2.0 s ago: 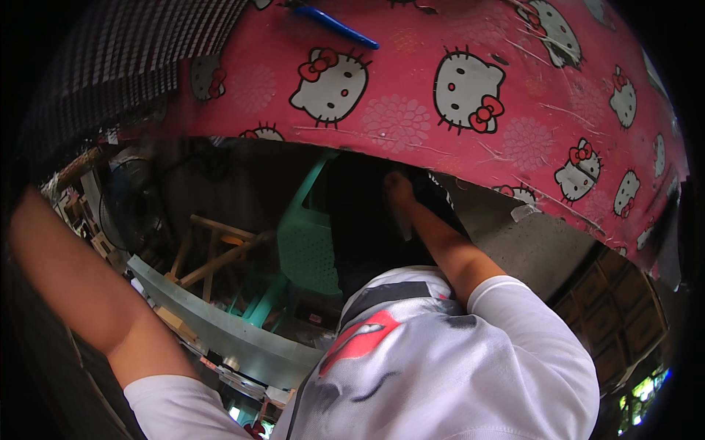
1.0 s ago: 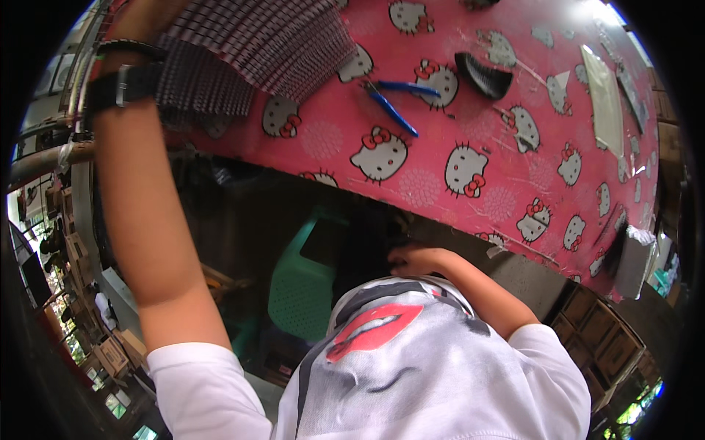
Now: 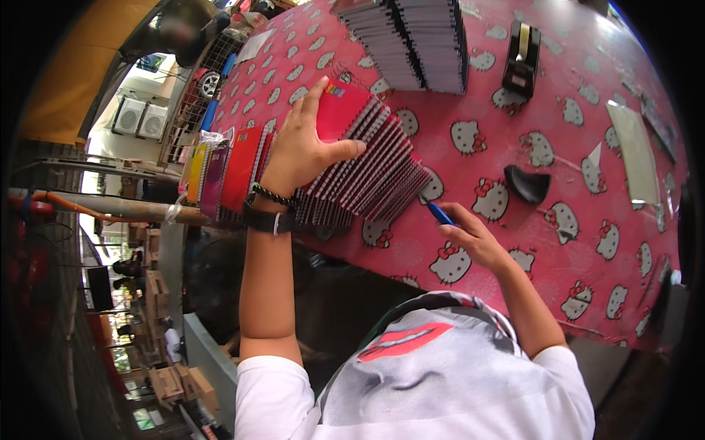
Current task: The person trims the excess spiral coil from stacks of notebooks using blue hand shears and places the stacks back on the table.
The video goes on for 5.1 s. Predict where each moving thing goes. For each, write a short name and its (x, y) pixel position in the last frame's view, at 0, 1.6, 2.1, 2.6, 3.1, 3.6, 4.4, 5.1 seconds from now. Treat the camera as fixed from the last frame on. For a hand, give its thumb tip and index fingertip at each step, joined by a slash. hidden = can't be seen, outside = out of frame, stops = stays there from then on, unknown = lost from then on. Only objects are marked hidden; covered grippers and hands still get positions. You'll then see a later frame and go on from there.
blue hand shears: (438, 213) (399, 235) (402, 240) (400, 229) stops
left hand: (363, 149)/(320, 78) (349, 142)/(319, 77) unknown
right hand: (442, 236)/(435, 212) (404, 251)/(394, 224) (401, 245)/(391, 231) (408, 242)/(396, 221) (403, 251)/(397, 227) (402, 247)/(394, 225) (407, 245)/(396, 224) (402, 240)/(395, 227)

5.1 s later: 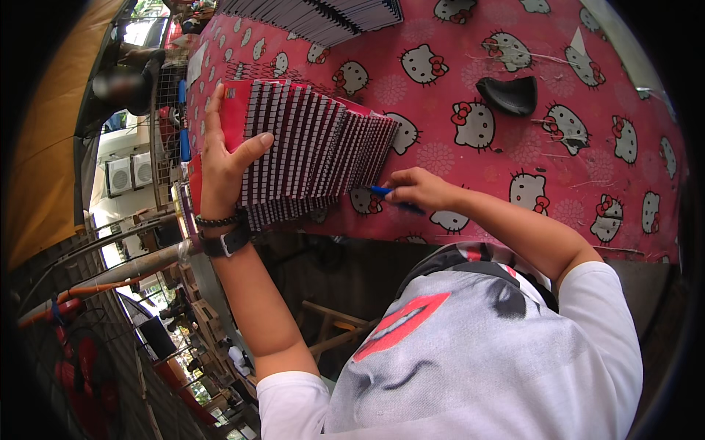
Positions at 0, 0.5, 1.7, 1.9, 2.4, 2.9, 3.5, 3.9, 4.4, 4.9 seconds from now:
right hand: (391, 200)/(381, 188) (400, 203)/(381, 183) (404, 204)/(386, 183) (396, 203)/(389, 186) (407, 200)/(393, 183) (407, 200)/(391, 181) (409, 204)/(396, 180) (401, 194)/(396, 180) (406, 204)/(397, 181) (401, 198)/(401, 180)

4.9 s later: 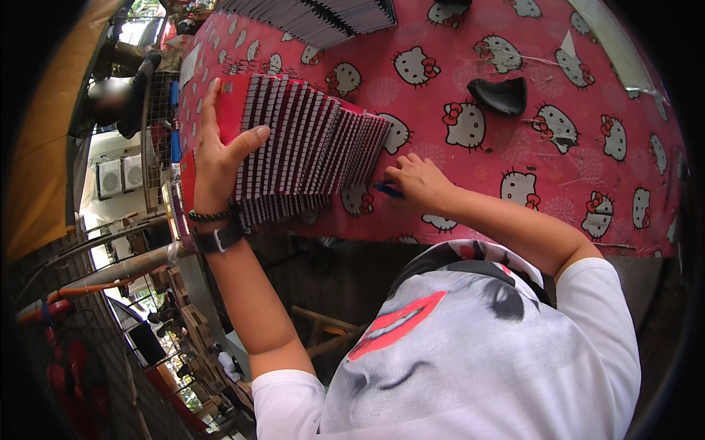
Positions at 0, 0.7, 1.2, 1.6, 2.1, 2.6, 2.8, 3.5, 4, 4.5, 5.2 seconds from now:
blue hand shears: (388, 188) (396, 179) (471, 152) (483, 149) (483, 149) (520, 132) (546, 121) (487, 132) (464, 119) (439, 89) (463, 86)
stack of pink spiral notebooks: (294, 136) (298, 137) (287, 138) (288, 130) (318, 117) (345, 104) (347, 90) (367, 67) (378, 63) (355, 67) (326, 72)
left hand: (264, 129)/(218, 82) (267, 127)/(219, 79) (163, 134)/(165, 97) (300, 196)/(276, 185) (361, 164)/(343, 154) (432, 173)/(414, 158) (454, 145)/(430, 128) (376, 169)/(348, 153) (392, 146)/(378, 136) (396, 159)/(390, 150) (218, 110)/(259, 70)
right hand: (392, 199)/(392, 181) (382, 182)/(386, 179) (471, 165)/(473, 133) (436, 172)/(432, 157) (424, 187)/(415, 162) (526, 152)/(525, 115) (550, 143)/(551, 106) (496, 151)/(483, 123) (467, 118)/(456, 111) (441, 89)/(438, 83) outside

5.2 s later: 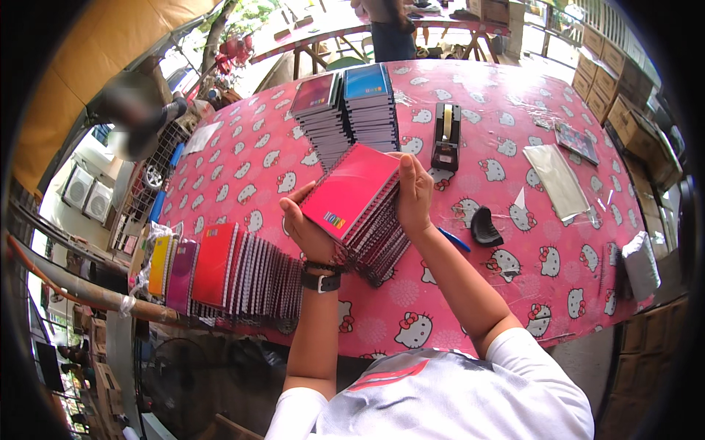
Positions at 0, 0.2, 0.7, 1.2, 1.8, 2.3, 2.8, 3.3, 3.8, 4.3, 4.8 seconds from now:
left hand: (274, 202)/(309, 185) (270, 206)/(307, 191) (271, 219)/(310, 188) (293, 223)/(325, 200) (325, 217)/(320, 206) (275, 218)/(323, 189) (272, 214)/(312, 192) (317, 224)/(345, 216) (330, 229)/(357, 223) unknown
right hand: (405, 155)/(386, 157) (398, 156)/(387, 159) (347, 218)/(368, 174) (419, 185)/(397, 192) (409, 178)/(396, 189) (405, 172)/(393, 170) (395, 167)/(392, 160) (414, 197)/(394, 198) (417, 194)/(389, 202) (401, 244)/(400, 213) (396, 245)/(399, 213)

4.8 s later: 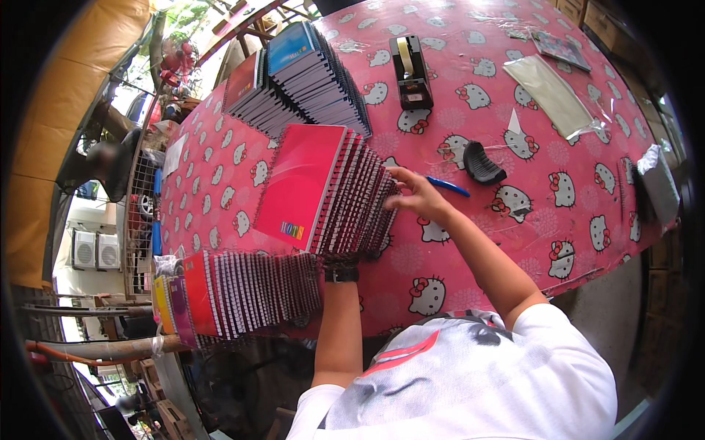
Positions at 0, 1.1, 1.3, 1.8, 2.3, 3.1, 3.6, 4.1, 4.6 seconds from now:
blue hand shears: (443, 185) (443, 185) (443, 185) (443, 185) (443, 185) (444, 212) (364, 234) stops
right hand: (384, 210)/(379, 173) (384, 165)/(378, 159) (382, 138)/(369, 151) (382, 209)/(387, 204) (353, 253)/(363, 248) (455, 233)/(427, 209) (388, 245)/(377, 207) (378, 249)/(378, 217) (385, 247)/(378, 211)

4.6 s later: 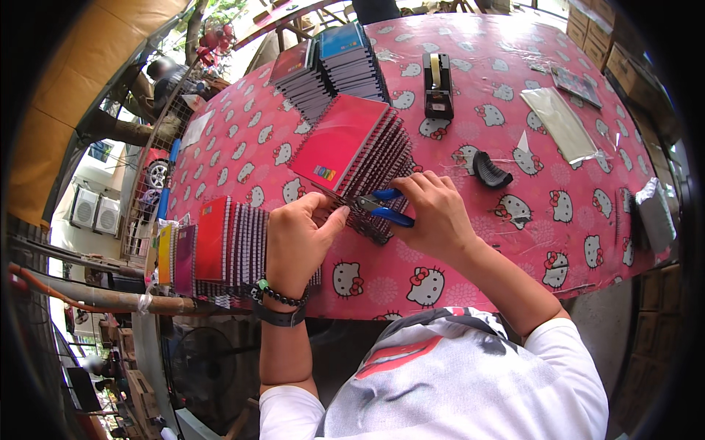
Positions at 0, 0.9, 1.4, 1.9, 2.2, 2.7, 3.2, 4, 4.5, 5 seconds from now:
blue hand shears: (381, 206) (398, 206) (397, 208) (401, 209) (391, 215) (400, 213) (401, 218) (394, 219) (409, 225) (467, 220)
bunch of black spiral coil offcuts: hidden hidden hidden hidden hidden (342, 227) (341, 227) (347, 226) (354, 225) (197, 390)
left hand: (342, 208)/(334, 208) (348, 216)/(336, 212) (350, 217)/(341, 213) (350, 219)/(343, 214) (357, 222)/(347, 217) (363, 222)/(354, 217) (358, 223)/(350, 218) (364, 226)/(355, 219) (364, 221)/(356, 216) (193, 384)/(181, 379)
right hand: (398, 221)/(398, 185) (405, 223)/(411, 193) (406, 228)/(410, 202) (407, 229)/(411, 201) (403, 234)/(404, 205) (408, 230)/(409, 195) (411, 235)/(412, 210) (406, 231)/(409, 208) (414, 231)/(416, 216) (459, 226)/(465, 205)

